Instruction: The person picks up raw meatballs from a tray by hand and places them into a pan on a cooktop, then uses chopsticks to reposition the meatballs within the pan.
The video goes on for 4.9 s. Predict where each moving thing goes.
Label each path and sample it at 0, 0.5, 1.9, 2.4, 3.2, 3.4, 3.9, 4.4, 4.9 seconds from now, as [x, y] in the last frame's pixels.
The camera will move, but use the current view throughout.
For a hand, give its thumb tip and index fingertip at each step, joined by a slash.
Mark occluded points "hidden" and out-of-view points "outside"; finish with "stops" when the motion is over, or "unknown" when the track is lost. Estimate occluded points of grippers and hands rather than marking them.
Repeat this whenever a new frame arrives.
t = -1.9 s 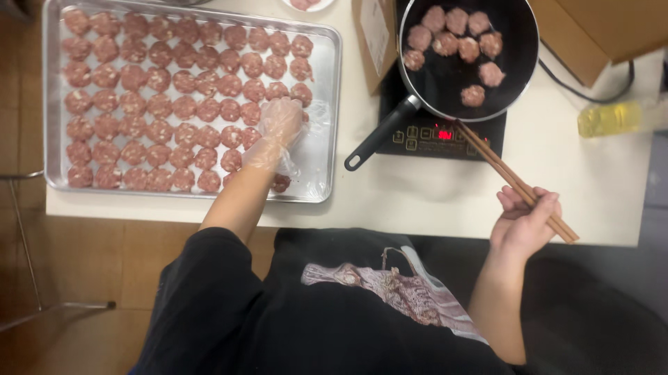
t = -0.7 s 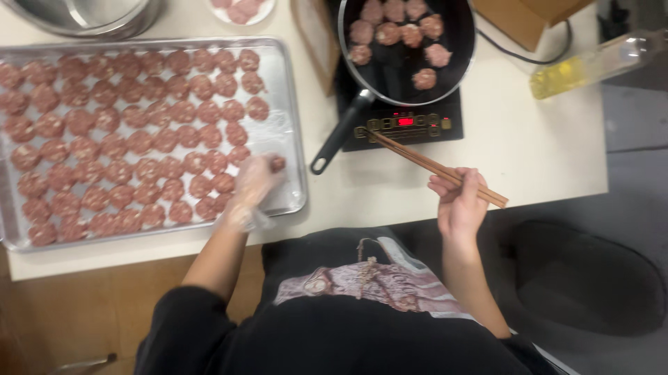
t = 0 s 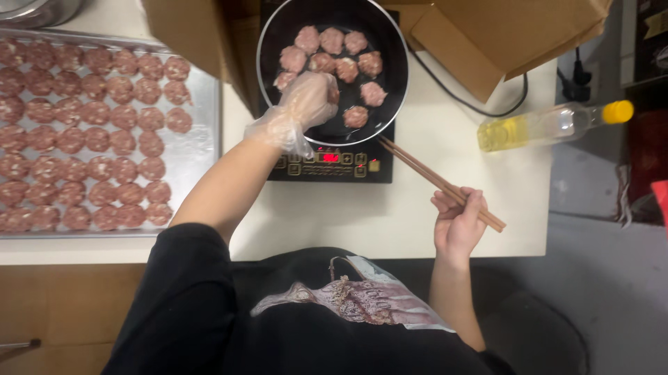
pair of wooden chopsticks: [443, 184] [422, 145] [392, 180] [373, 205] [368, 202] [369, 200] [392, 195] [415, 192] [372, 156]
raw fat-speckled meatball: [178, 120] [178, 120] [178, 120] [192, 130] [196, 134] [197, 137] [153, 128] [286, 106] [272, 107]
left hand: [331, 108]/[333, 97] [319, 128]/[304, 109] [142, 136]/[139, 123] [203, 138]/[199, 133] [197, 138]/[196, 135] [199, 145]/[200, 141] [170, 138]/[172, 127] [283, 114]/[291, 112] [233, 150]/[222, 129]
right hand: [481, 195]/[465, 191] [450, 147]/[437, 146] [423, 196]/[410, 190] [401, 220]/[390, 214] [398, 215]/[385, 211] [398, 215]/[385, 211] [424, 210]/[411, 204] [455, 206]/[439, 200] [392, 154]/[380, 155]

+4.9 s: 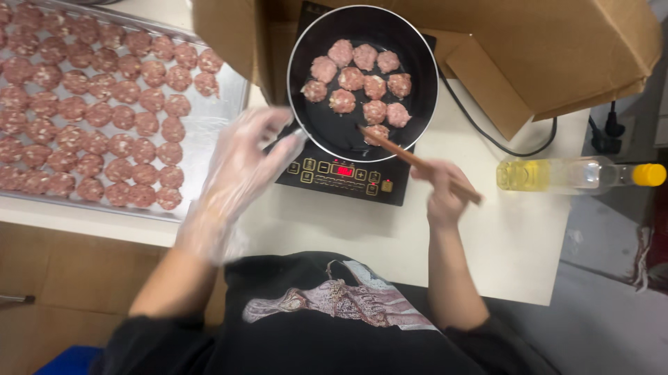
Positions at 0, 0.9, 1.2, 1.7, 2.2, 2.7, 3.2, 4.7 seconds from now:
pair of wooden chopsticks: [421, 164] [372, 106] [397, 122] [409, 191] [377, 230] [368, 216] [360, 210] [417, 217]
raw fat-speckled meatball: [342, 101] [335, 85] [351, 90] [361, 98] stops
raw fat-speckled meatball: [207, 84] [207, 84] [207, 84] [207, 84] [211, 82] [223, 88] [227, 100] [267, 116]
left hand: [298, 139]/[287, 116] [244, 173]/[235, 149] [215, 153]/[202, 133] [189, 126]/[184, 112] [233, 86]/[232, 70] [239, 95]/[235, 92] [240, 104]/[235, 99] [274, 114]/[280, 107]
right hand: [442, 165]/[429, 164] [377, 101]/[371, 103] [411, 117]/[406, 117] [441, 199]/[425, 196] [407, 246]/[394, 237] [398, 230]/[385, 224] [391, 223]/[378, 217] [454, 228]/[437, 223]

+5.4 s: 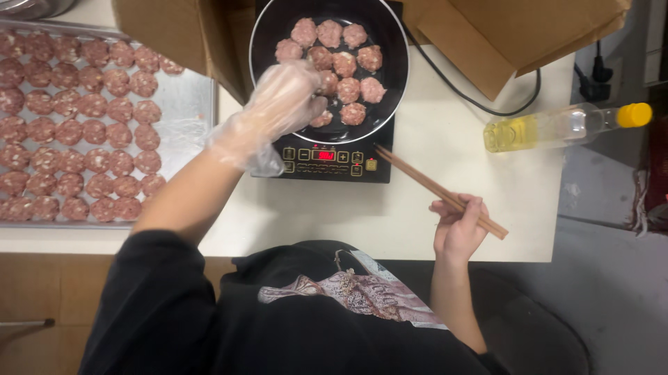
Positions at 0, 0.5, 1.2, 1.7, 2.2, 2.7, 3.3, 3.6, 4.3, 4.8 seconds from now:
pair of wooden chopsticks: [441, 192] [389, 126] [393, 128] [382, 130] [401, 120] [409, 119] [341, 179] [326, 208] [303, 212] [302, 203]
raw fat-speckled meatball: [171, 65] [171, 65] [171, 65] [171, 65] [171, 65] [171, 65] [171, 65] [185, 63] [195, 82] [200, 87]
left hand: [317, 104]/[314, 91] [275, 160]/[267, 145] [268, 160]/[263, 144] [264, 161]/[261, 145] [264, 162]/[259, 146] [243, 171]/[238, 156] [139, 149]/[128, 131] [188, 76]/[192, 72] [199, 86]/[200, 85] [205, 91]/[203, 86]
right hand: [479, 201]/[463, 198] [394, 122]/[390, 125] [405, 124]/[397, 125] [397, 121]/[389, 124] [414, 112]/[405, 115] [427, 116]/[419, 115] [387, 185]/[364, 182] [368, 221]/[346, 214] [345, 220]/[325, 215] [344, 214]/[324, 208]

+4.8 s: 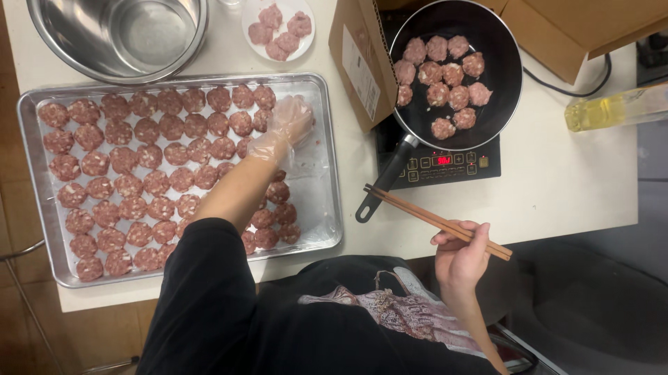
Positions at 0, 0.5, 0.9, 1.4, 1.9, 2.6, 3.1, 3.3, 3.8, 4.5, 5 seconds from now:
pair of wooden chopsticks: [438, 221] [436, 218] [436, 220] [448, 225] [521, 207] [540, 181] [494, 140] [500, 140] [475, 108] [476, 127] [553, 119]
raw fat-speckled meatball: [443, 128] [443, 128] [443, 128] [443, 128] [443, 128] [443, 128] [443, 133] [450, 134] [467, 134] stops
raw fat-speckled meatball: [304, 118] [302, 116] [301, 125] [310, 147] [448, 140] [439, 135] [444, 127] stops
left hand: [307, 121]/[303, 116] [306, 118]/[305, 118] [305, 128]/[305, 130] [320, 142]/[318, 144] [448, 152]/[447, 138] [440, 140]/[428, 131] [418, 198]/[397, 181] [418, 195]/[398, 178] [414, 192]/[397, 177] [419, 190]/[401, 173] [418, 188]/[402, 171]
right hand: [490, 228]/[466, 224] [488, 225]/[464, 222] [488, 228]/[464, 223] [500, 230]/[475, 227] [584, 218]/[558, 214] [586, 182]/[562, 180] [508, 131]/[497, 135] [516, 130]/[503, 135] [490, 99]/[474, 101] [491, 118]/[478, 121] [578, 110]/[561, 115]

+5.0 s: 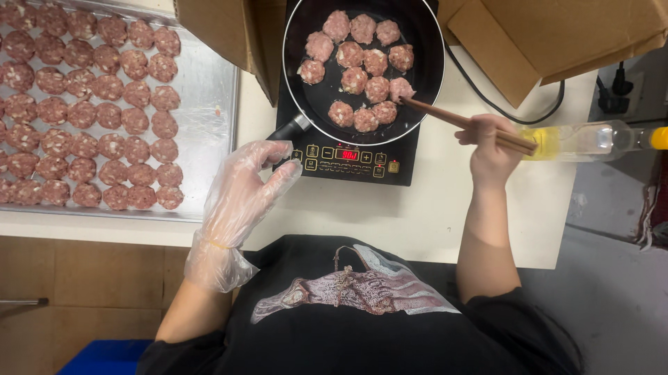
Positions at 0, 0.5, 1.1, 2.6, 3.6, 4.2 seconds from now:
pair of wooden chopsticks: [468, 124] [451, 116] [438, 127] [432, 140] [411, 131] [384, 175]
raw fat-speckled meatball: [365, 120] [365, 120] [365, 120] [375, 116] [386, 112] [386, 112]
raw fat-speckled meatball: [340, 114] [340, 114] [340, 114] [340, 114] [354, 118] [367, 113]
raw fat-speckled meatball: [384, 111] [384, 111] [385, 112] [400, 104] stops
pale pink raw meatball: [401, 91] [402, 90] [410, 80] stops
left hand: [294, 169]/[286, 148] [295, 166]/[285, 146] [297, 166]/[287, 147] [294, 169]/[284, 149] [244, 168]/[232, 151] [165, 184]/[158, 181]
right hand: [489, 118]/[477, 121] [458, 108]/[452, 113] [450, 119]/[442, 124] [442, 128]/[432, 134] [434, 122]/[423, 126] [432, 179]/[407, 176]

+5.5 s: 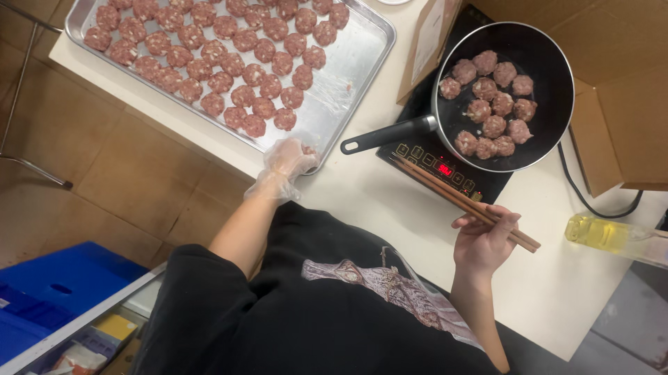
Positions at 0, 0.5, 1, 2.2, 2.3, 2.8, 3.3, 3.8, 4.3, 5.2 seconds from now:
pair of wooden chopsticks: [468, 204] [473, 210] [523, 236] [526, 132] [532, 138] [525, 149] [519, 148] [519, 144] [531, 152] [549, 141]
raw fat-speckled meatball: [307, 155] [321, 149] [518, 130] [490, 105] [492, 107] [500, 118] [501, 125] [499, 117] stops
left hand: [315, 157]/[306, 155] [327, 152]/[326, 146] [505, 137]/[488, 128] [428, 153]/[412, 135] [421, 149]/[407, 132] [419, 142]/[406, 123] [425, 138]/[409, 119] [421, 137]/[408, 122] [420, 136]/[407, 119] [419, 132]/[404, 116]
right hand: [519, 220]/[493, 210] [524, 232]/[499, 220] [580, 270]/[553, 252] [533, 129]/[526, 130] [541, 133]/[532, 133] [528, 146]/[524, 146] [538, 142]/[522, 143] [535, 144]/[523, 143] [551, 152]/[536, 152] [558, 134]/[550, 140]

